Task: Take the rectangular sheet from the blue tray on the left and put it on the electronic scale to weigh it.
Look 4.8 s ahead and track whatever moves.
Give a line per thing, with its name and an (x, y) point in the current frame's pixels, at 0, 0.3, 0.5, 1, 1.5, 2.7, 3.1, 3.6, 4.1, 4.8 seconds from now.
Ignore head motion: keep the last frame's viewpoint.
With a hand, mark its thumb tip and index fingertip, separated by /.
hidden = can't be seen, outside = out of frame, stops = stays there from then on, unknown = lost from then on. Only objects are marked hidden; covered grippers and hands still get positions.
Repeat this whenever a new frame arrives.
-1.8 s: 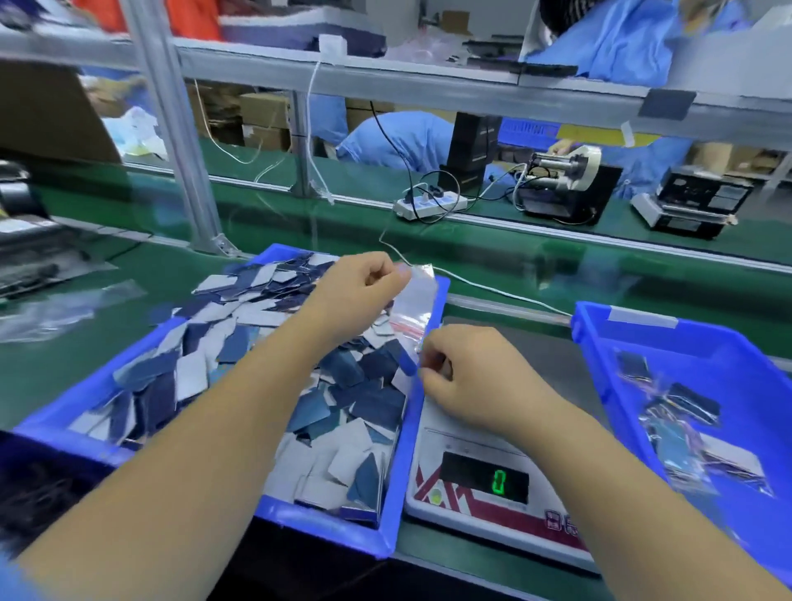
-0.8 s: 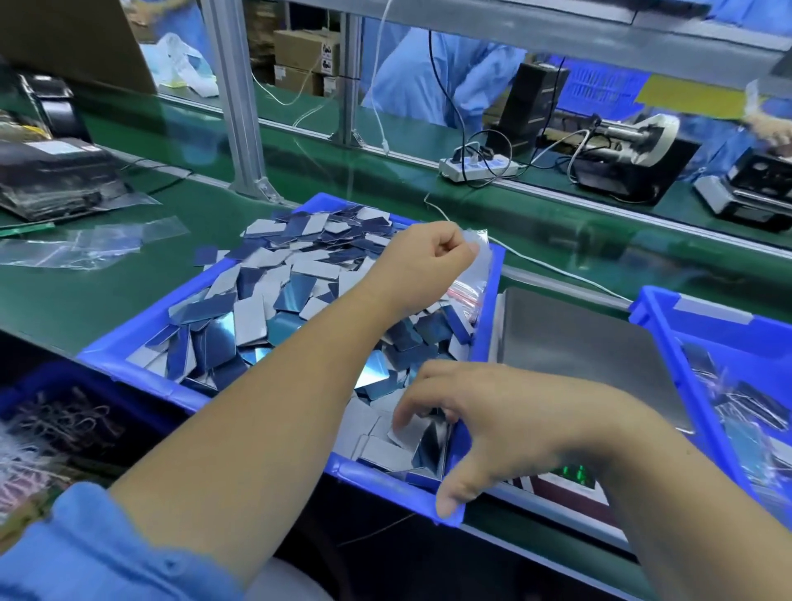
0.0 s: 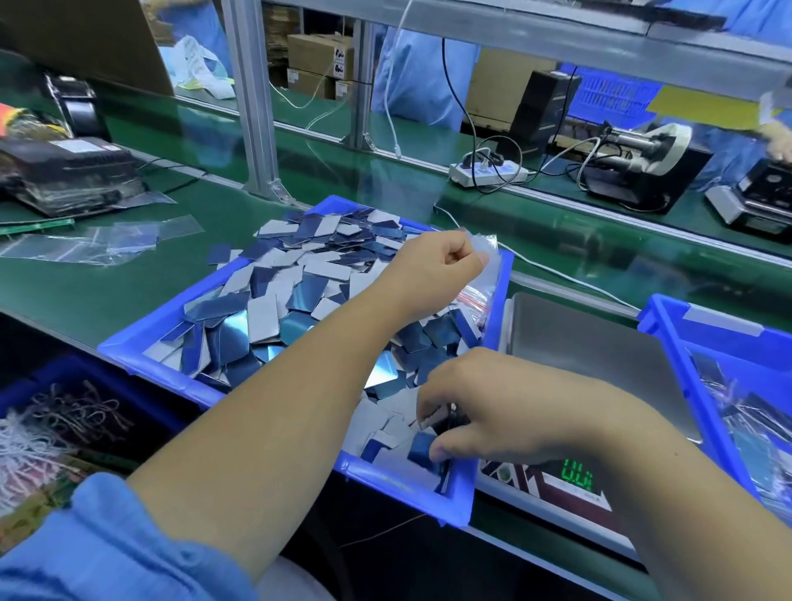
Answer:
stack of blue and white rectangular sheets: (427, 440) (419, 384) (448, 320) (550, 302) (594, 351) (603, 356) stops
few blue and white rectangular sheets: hidden hidden hidden hidden hidden (469, 273) (594, 328) (577, 340) (577, 340) hidden
blue rectangular sheet: hidden hidden hidden hidden hidden hidden hidden hidden (474, 344) (594, 345)
left hand: (478, 253)/(456, 276) (473, 242)/(454, 266) (467, 225)/(453, 249) (488, 285)/(493, 287) (460, 372)/(468, 349) (473, 279)/(484, 260) (606, 336)/(611, 321) (471, 290)/(488, 290) (463, 346)/(474, 337) (596, 343)/(604, 331)
right hand: (424, 452)/(419, 426) (432, 386)/(443, 378) (460, 317)/(468, 321) (557, 308)/(562, 308) (598, 332)/(603, 330) (652, 292)/(650, 301) (645, 295)/(647, 304) (623, 312)/(625, 321) (604, 329)/(609, 332) (615, 315)/(617, 325)

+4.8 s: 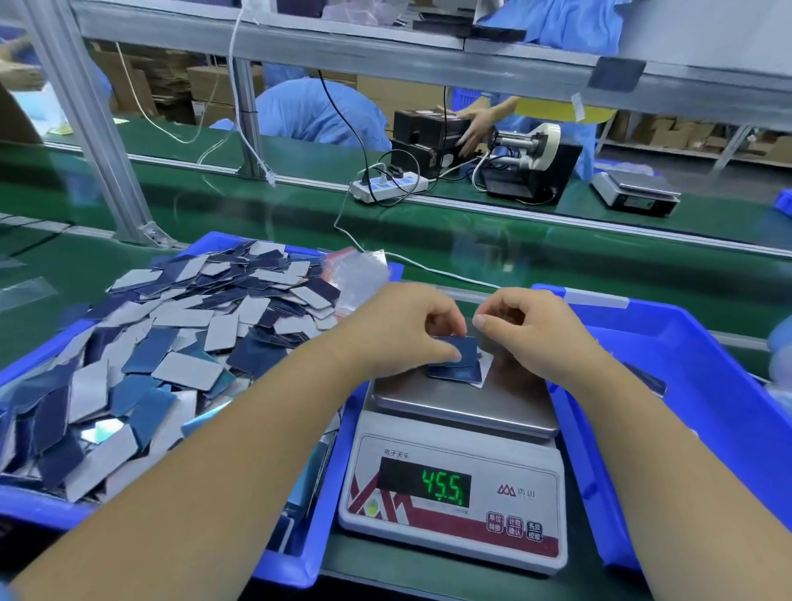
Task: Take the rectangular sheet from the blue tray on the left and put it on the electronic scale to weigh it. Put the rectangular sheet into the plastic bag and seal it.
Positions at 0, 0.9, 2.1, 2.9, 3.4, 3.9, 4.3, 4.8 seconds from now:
stack of blue and white rectangular sheets: (460, 367) (452, 357) (455, 349) (431, 302) (448, 336) (443, 334) (450, 333) (437, 341)
left hand: (457, 348)/(463, 335) (454, 362)/(458, 312) (454, 362)/(468, 331) (427, 308)/(441, 296) (432, 339)/(445, 310) (431, 336)/(458, 288) (430, 344)/(474, 276) (349, 306)/(333, 306)
right hand: (477, 316)/(478, 326) (454, 359)/(472, 341) (453, 374)/(471, 355) (478, 339)/(471, 314) (471, 324)/(461, 320) (449, 342)/(442, 327) (452, 348)/(435, 338) (448, 346)/(427, 337)

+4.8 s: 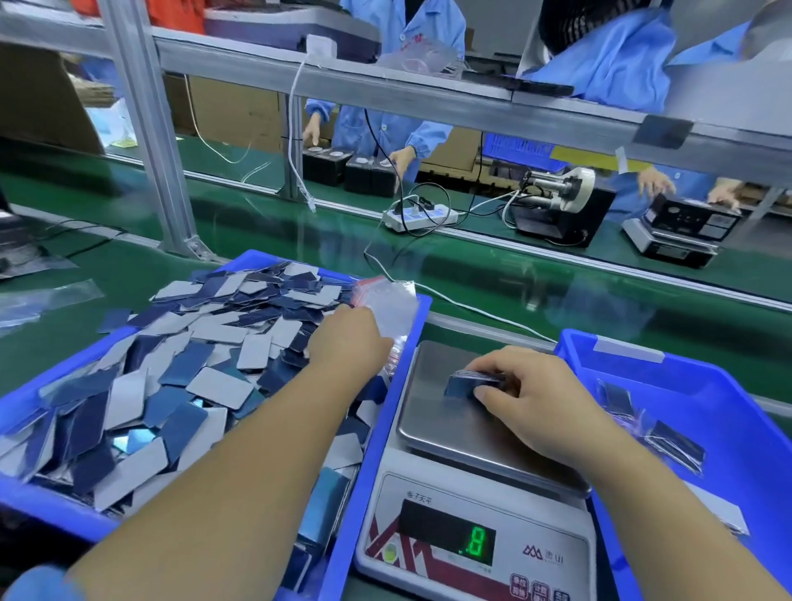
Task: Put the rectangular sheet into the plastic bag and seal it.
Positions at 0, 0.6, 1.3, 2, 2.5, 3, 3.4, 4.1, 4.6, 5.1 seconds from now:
stack of blue and white rectangular sheets: (470, 384) (487, 352) (507, 329) (489, 346) (492, 358) (486, 382) (496, 349) (490, 368) (487, 366) (483, 347)
small clear zip bag: (387, 316) (446, 295) (481, 292) (456, 314) (440, 312) (426, 328) (431, 317) (456, 338) (469, 345) (467, 333)
left hand: (377, 336)/(362, 334) (434, 318)/(440, 317) (486, 346)/(493, 343) (467, 367)/(477, 370) (455, 317)/(443, 344) (461, 344)/(437, 362) (475, 332)/(467, 343) (484, 345)/(484, 348) (488, 365)/(480, 359) (482, 347)/(466, 347)
right hand: (478, 388)/(458, 378) (490, 356)/(482, 345) (509, 340)/(508, 320) (494, 355)/(486, 332) (496, 362)/(492, 355) (482, 385)/(472, 381) (494, 355)/(486, 348) (482, 375)/(483, 357) (479, 378)/(491, 346) (488, 367)/(497, 353)

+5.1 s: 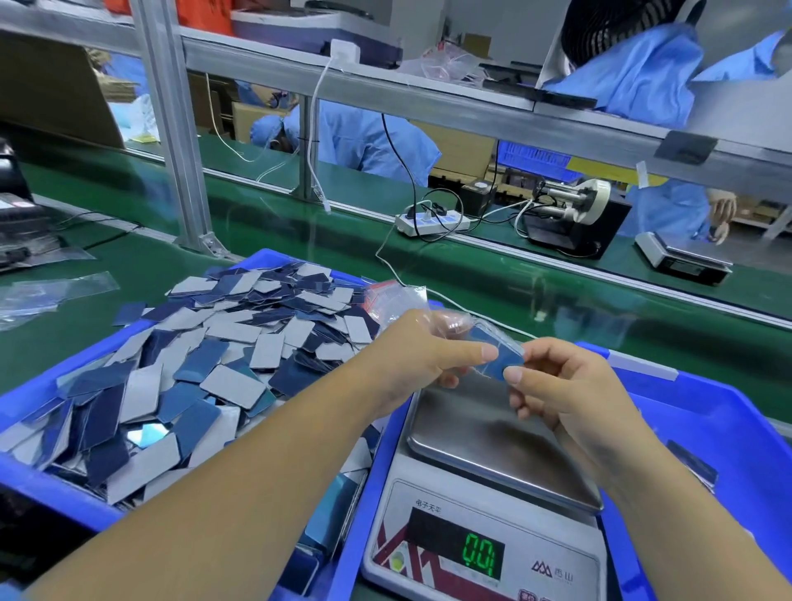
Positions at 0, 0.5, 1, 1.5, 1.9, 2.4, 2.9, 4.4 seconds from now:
stack of blue and white rectangular sheets: (497, 357) (496, 359) (496, 362) (490, 363) (493, 354) (484, 341) (491, 352) (498, 345)
left hand: (496, 357)/(480, 357) (501, 363)/(510, 353) (493, 348)/(490, 345) (498, 364)/(493, 361) (498, 361)/(503, 358) (506, 345)/(507, 346) (474, 294)/(499, 304) (498, 339)/(495, 317)
right hand: (501, 377)/(511, 364) (504, 378)/(507, 367) (506, 378)/(507, 366) (494, 379)/(490, 389) (494, 366)/(486, 369) (496, 366)/(501, 358) (503, 363)/(506, 354) (517, 356)/(509, 335)

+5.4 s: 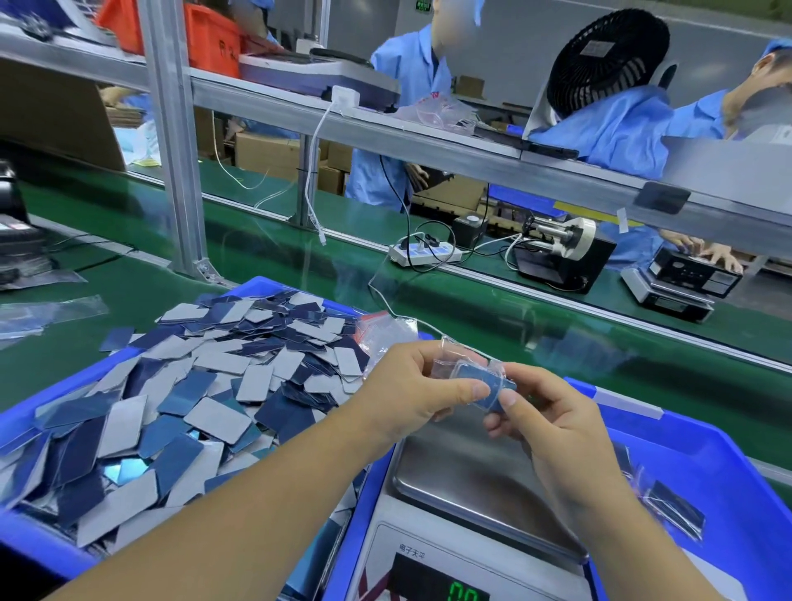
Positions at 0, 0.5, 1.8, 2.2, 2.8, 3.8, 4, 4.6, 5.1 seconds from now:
stack of blue and white rectangular sheets: (480, 385) (484, 374) (484, 369) (484, 365) (470, 381) (478, 421) (487, 422) (487, 434) (481, 437)
small clear zip bag: (468, 373) (476, 369) (480, 367) (479, 358) (468, 377) (480, 407) (487, 409) (487, 424) (482, 427)
left hand: (490, 388)/(495, 368) (489, 382)/(493, 370) (494, 390)/(492, 343) (498, 382)/(503, 375) (497, 400)/(502, 383) (475, 388)/(483, 378) (474, 376)/(475, 379) (490, 393)/(485, 393) (494, 399)/(493, 405)
right hand: (498, 394)/(491, 373) (510, 386)/(508, 364) (513, 388)/(517, 375) (510, 381)/(518, 367) (500, 382)/(485, 374) (512, 386)/(519, 378) (514, 385)/(526, 380) (504, 401)/(520, 396) (505, 405)/(523, 398)

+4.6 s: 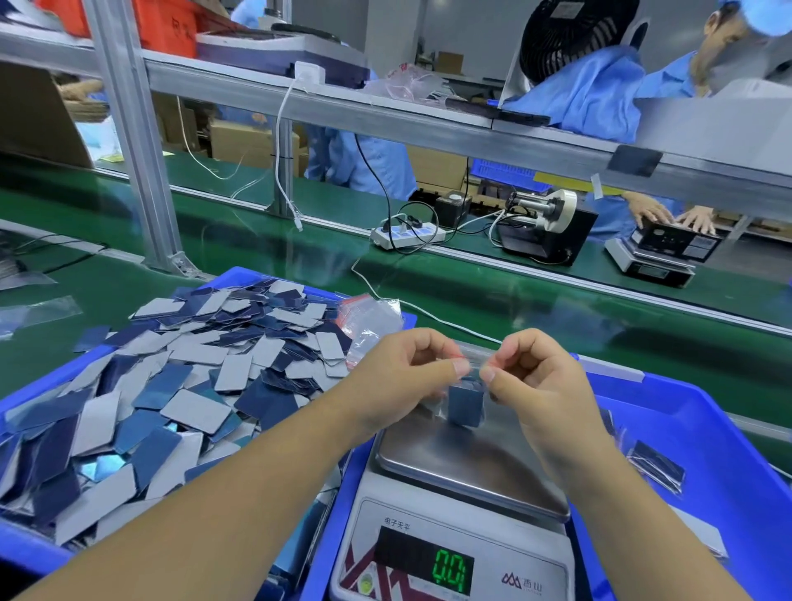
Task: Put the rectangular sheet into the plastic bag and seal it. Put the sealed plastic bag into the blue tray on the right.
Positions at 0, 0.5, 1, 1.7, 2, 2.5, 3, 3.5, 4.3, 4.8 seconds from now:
stack of blue and white rectangular sheets: (465, 405) (460, 408) (458, 410) (471, 416) (478, 422) (636, 459) hidden hidden hidden hidden
small clear zip bag: (465, 395) (460, 398) (458, 403) (471, 404) (479, 408) (631, 449) hidden hidden hidden hidden
dark blue rectangular sheets: hidden hidden hidden hidden hidden hidden hidden hidden (332, 408) (276, 404)
left hand: (468, 365)/(463, 365) (471, 370)/(470, 376) (466, 376)/(469, 381) (455, 373)/(453, 375) (454, 376)/(456, 381) (486, 404)/(497, 404) (405, 369)/(404, 381) (327, 316)/(322, 348) (315, 307)/(318, 333) (295, 284)/(297, 314)
right hand: (481, 372)/(496, 365) (481, 375)/(498, 367) (471, 383)/(489, 371) (494, 382)/(532, 372) (493, 386)/(535, 375) (647, 434)/(634, 430) (544, 428)/(538, 446) (385, 384)/(386, 394) (322, 429)/(324, 400) (253, 425)/(282, 409)

